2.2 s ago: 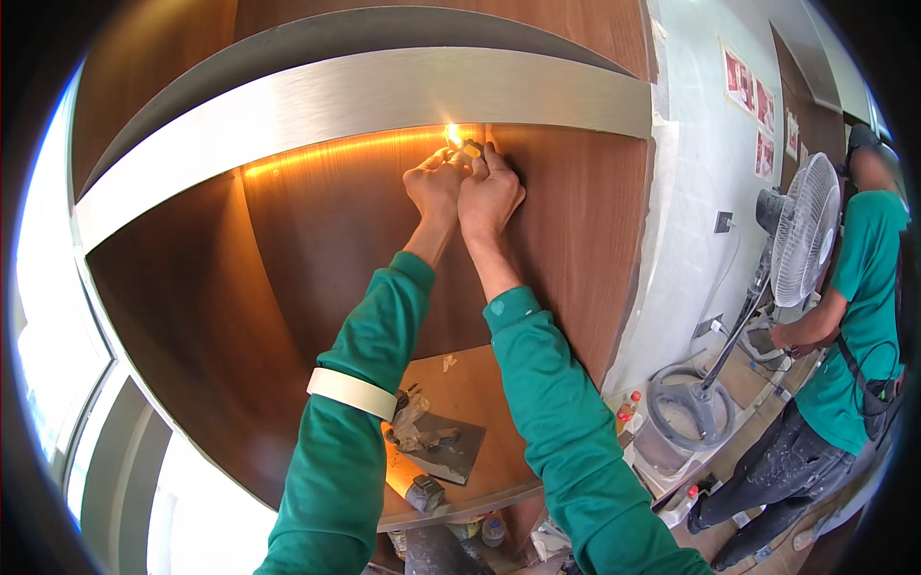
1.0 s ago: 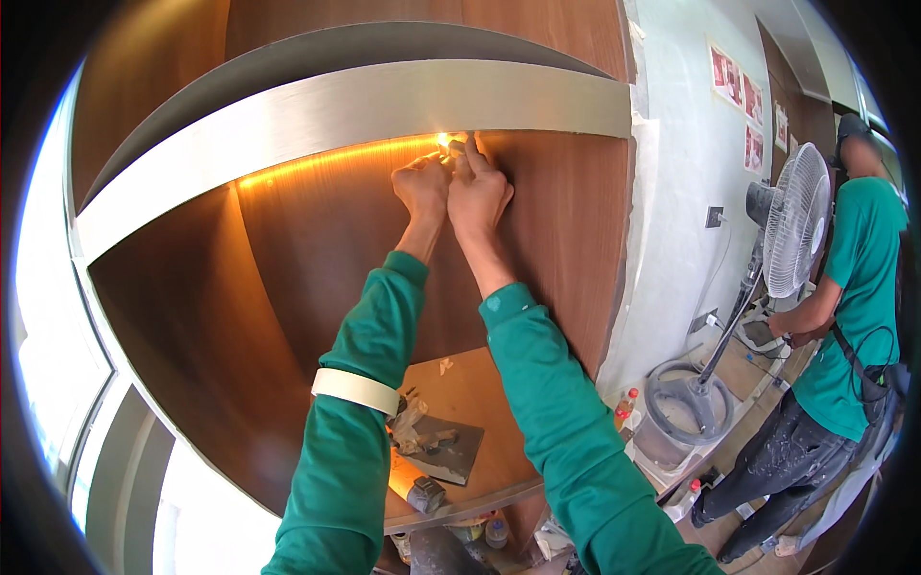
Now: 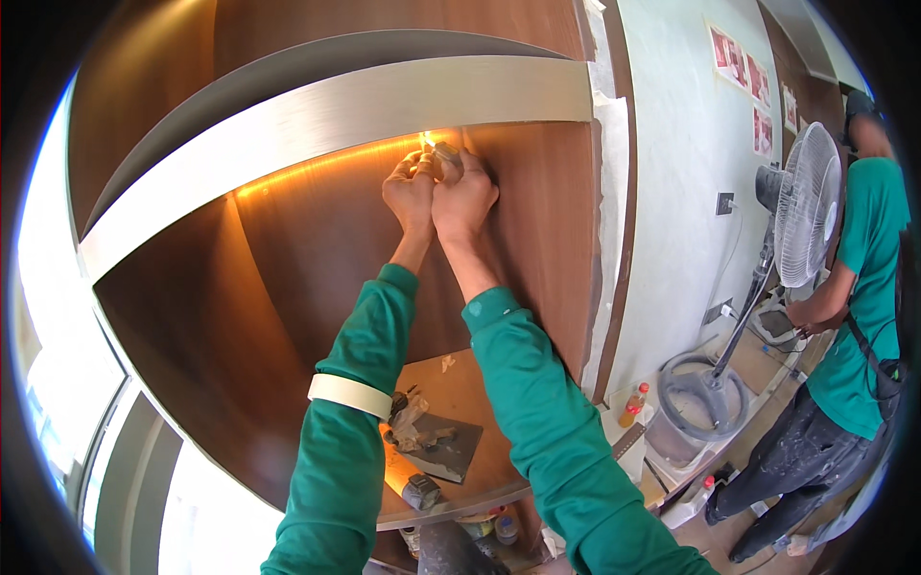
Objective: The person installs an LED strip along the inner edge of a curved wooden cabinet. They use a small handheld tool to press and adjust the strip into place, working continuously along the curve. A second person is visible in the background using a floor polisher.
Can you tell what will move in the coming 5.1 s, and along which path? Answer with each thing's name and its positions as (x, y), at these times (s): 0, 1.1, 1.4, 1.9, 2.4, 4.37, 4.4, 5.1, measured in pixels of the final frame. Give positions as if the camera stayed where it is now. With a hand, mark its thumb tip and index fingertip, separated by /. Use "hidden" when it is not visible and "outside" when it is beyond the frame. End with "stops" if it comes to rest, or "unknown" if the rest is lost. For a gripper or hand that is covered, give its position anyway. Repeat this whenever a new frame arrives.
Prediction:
right hand: (449, 164)/(463, 148) (447, 168)/(460, 152) (448, 165)/(463, 151) (442, 162)/(465, 153) (435, 154)/(449, 153) (432, 163)/(448, 162) (431, 164)/(448, 162) (438, 163)/(446, 153)

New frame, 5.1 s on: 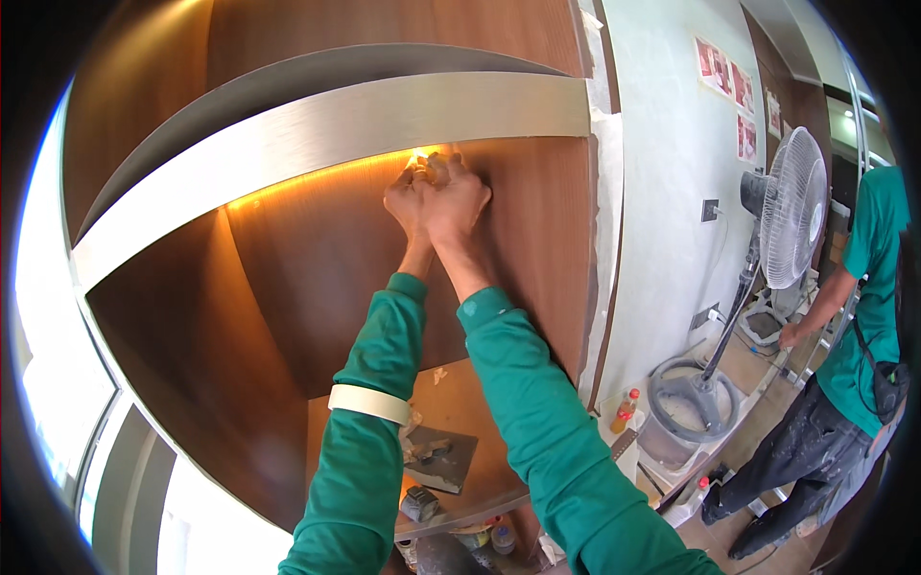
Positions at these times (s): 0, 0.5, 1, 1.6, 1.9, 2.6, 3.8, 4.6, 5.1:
right hand: (431, 176)/(439, 165) (441, 161)/(439, 178) (432, 171)/(439, 181) (438, 171)/(444, 177) (440, 169)/(447, 170) (443, 178)/(451, 159) (433, 175)/(440, 161) (423, 172)/(440, 157) (445, 172)/(449, 148)

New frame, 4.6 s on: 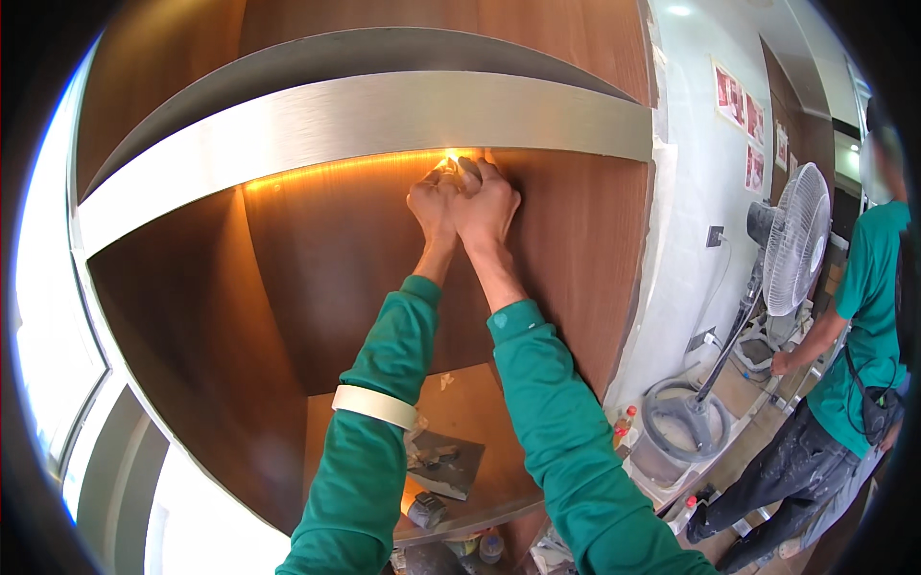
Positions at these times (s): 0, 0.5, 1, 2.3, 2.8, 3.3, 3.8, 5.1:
yellow and black screwdriver: (465, 168) (472, 164) (471, 167) (454, 167) (453, 169) (455, 176) (459, 293) (479, 405)
left hand: (442, 175)/(447, 177) (444, 172)/(450, 180) (406, 211)/(414, 211) (365, 220)/(369, 223) stops
right hand: (454, 174)/(472, 161) (476, 177)/(481, 153) (473, 174)/(476, 161) (472, 179)/(476, 156) (471, 172)/(480, 158) (481, 181)/(478, 164) (482, 286)/(484, 276) (455, 160)/(461, 152)

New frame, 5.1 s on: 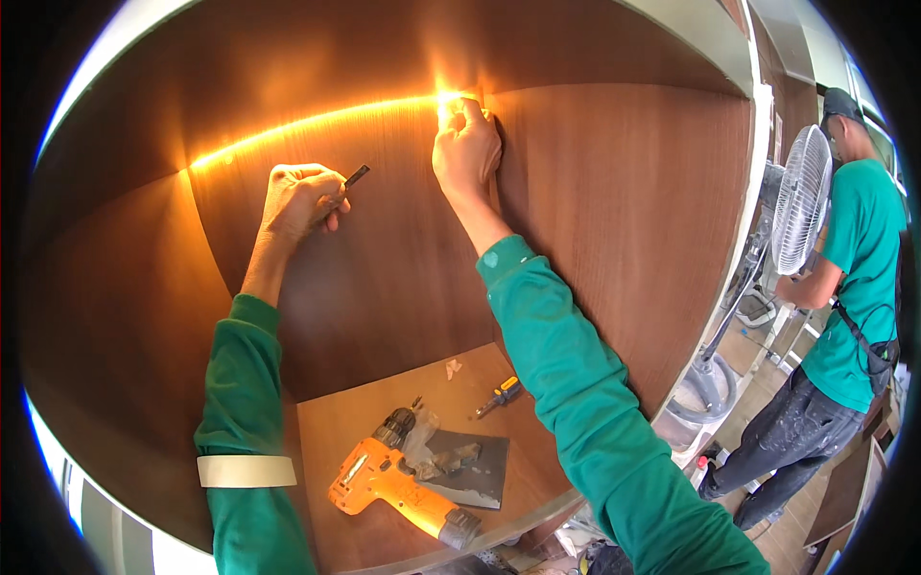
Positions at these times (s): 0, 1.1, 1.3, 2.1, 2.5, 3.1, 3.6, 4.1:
thin dark cutter blade: (343, 187) (340, 190) (337, 190) (338, 190) (338, 191) (333, 194) (331, 193) (325, 196)
right hand: (445, 109)/(451, 100) (445, 106)/(445, 102) (444, 107)/(440, 102) (450, 104)/(462, 107) (442, 103)/(461, 105) (443, 110)/(452, 116) (447, 104)/(450, 123) (434, 124)/(433, 137)

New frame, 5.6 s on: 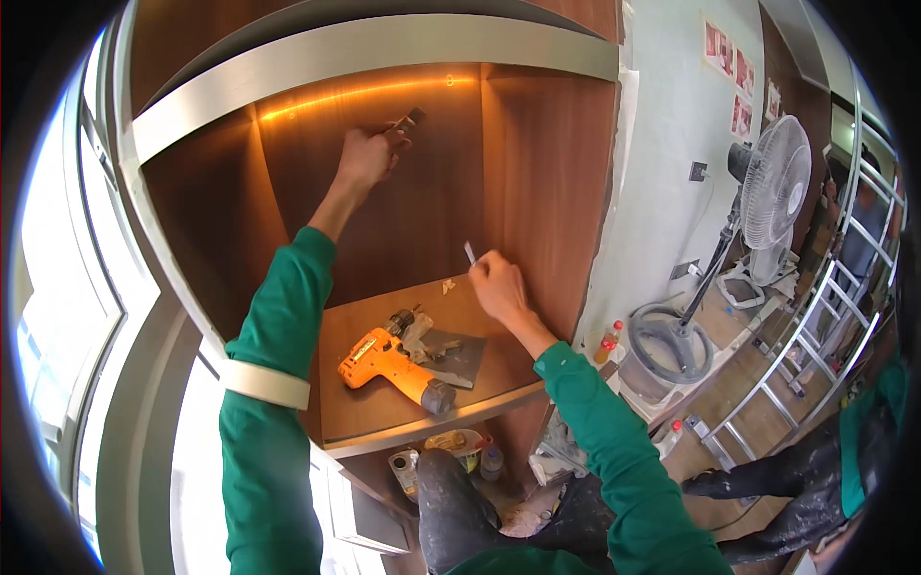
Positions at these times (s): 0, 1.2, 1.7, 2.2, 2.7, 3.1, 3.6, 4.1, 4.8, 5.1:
yellow and black screwdriver: (475, 263) (497, 125) (500, 128) (491, 123) (490, 123) (514, 128) (500, 116) (476, 96) (470, 91) (463, 89)
thin dark cutter blade: (403, 124) (446, 93) (444, 90) (438, 100) (437, 101) (442, 102) (439, 105) (429, 99) hidden hidden
left hand: (399, 130)/(407, 137) (436, 93)/(441, 95) (434, 91)/(434, 101) (440, 103)/(430, 106) (452, 111)/(436, 103) (470, 118)/(447, 100) (464, 120)/(434, 97) (439, 102)/(435, 106) (450, 104)/(455, 101) (441, 102)/(447, 100)
right hand: (478, 268)/(481, 268) (485, 123)/(497, 124) (486, 120)/(487, 124) (486, 132)/(493, 118) (484, 133)/(488, 122) (503, 138)/(507, 127) (491, 131)/(496, 114) (475, 108)/(477, 96) (469, 100)/(477, 90) (455, 91)/(469, 83)

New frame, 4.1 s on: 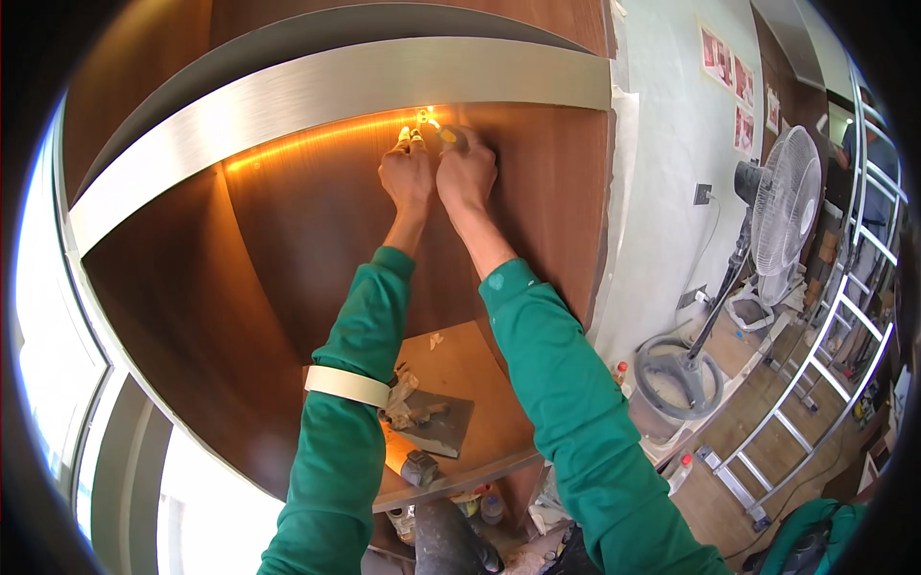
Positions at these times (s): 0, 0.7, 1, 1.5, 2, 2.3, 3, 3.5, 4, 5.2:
left hand: (414, 141)/(412, 145) (427, 142)/(433, 138) (417, 140)/(424, 137) (434, 137)/(435, 142) (434, 140)/(433, 146) (437, 136)/(446, 139) (438, 139)/(446, 135) (439, 143)/(445, 137) (434, 142)/(446, 140) (440, 139)/(451, 144)
right hand: (452, 147)/(455, 131) (446, 137)/(456, 125) (429, 128)/(446, 117) (443, 137)/(452, 125) (454, 141)/(462, 120) (456, 131)/(458, 134) (463, 138)/(470, 135) (462, 142)/(469, 138) (460, 138)/(461, 141) (449, 141)/(457, 124)

